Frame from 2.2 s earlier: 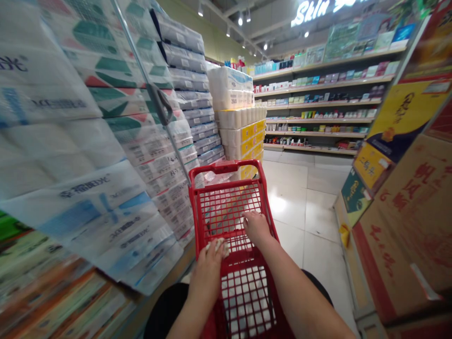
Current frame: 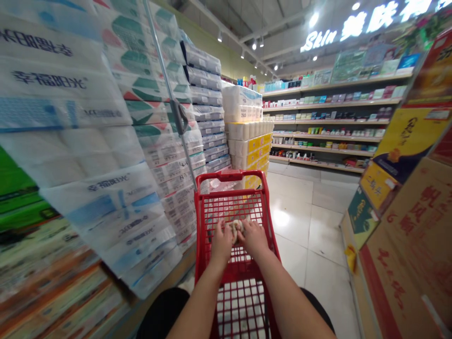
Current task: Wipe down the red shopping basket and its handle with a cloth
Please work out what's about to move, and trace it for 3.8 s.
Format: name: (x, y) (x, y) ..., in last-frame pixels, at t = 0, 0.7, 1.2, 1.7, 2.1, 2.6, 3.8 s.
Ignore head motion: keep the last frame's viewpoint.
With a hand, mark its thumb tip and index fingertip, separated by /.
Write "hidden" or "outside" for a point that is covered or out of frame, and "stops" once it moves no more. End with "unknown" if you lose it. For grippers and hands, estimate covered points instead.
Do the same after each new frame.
white patterned cloth: (236, 228) (232, 235) (246, 235) (234, 251) (237, 256) (241, 256) (245, 247)
right hand: (239, 232)/(241, 225) (239, 237)/(231, 224) (245, 241)/(239, 228) (239, 266)/(225, 252) (240, 264)/(228, 250) (245, 261)/(234, 250) (245, 251)/(238, 245)

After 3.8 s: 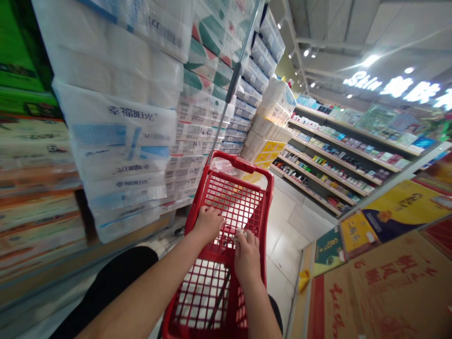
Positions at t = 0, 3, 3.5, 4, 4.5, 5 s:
white patterned cloth: (239, 239) (237, 248) (243, 235) (221, 245) (229, 237) (238, 212)

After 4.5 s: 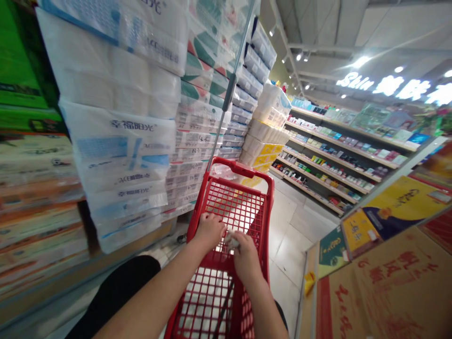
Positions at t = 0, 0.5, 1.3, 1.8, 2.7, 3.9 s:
white patterned cloth: (231, 241) (239, 215) (241, 219) (251, 216) (238, 224) (240, 221)
right hand: (241, 248)/(231, 233) (240, 223)/(237, 211) (247, 221)/(244, 211) (249, 221)/(248, 212) (241, 224)/(240, 216) (244, 226)/(244, 213)

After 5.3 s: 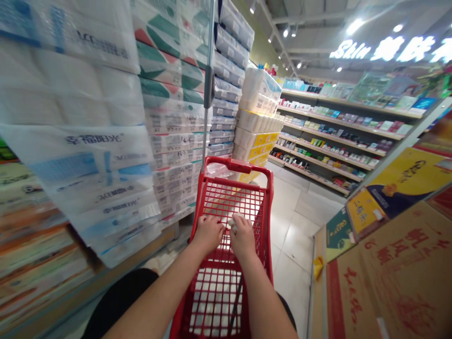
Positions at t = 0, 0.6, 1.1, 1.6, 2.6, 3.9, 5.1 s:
white patterned cloth: (233, 223) (237, 212) (232, 217) (243, 210) (234, 208) (232, 211) (230, 212)
left hand: (225, 228)/(224, 231) (225, 226)/(225, 227) (225, 228)/(225, 228) (219, 224)/(216, 229) (222, 218)/(219, 223) stops
right hand: (237, 229)/(233, 215) (233, 227)/(227, 212) (239, 227)/(235, 208) (243, 215)/(241, 202) (239, 214)/(234, 202) (234, 217)/(230, 205) (236, 218)/(230, 205)

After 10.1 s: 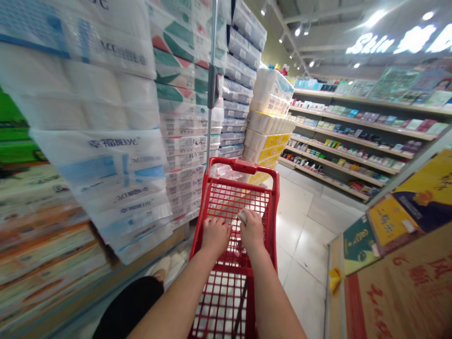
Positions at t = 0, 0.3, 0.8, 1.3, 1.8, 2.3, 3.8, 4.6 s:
right hand: (242, 223)/(237, 212) (244, 221)/(240, 211) (241, 224)/(236, 213) (243, 222)/(240, 211) (245, 221)/(242, 211) (239, 223)/(236, 213) (247, 221)/(243, 216) (247, 223)/(243, 220)

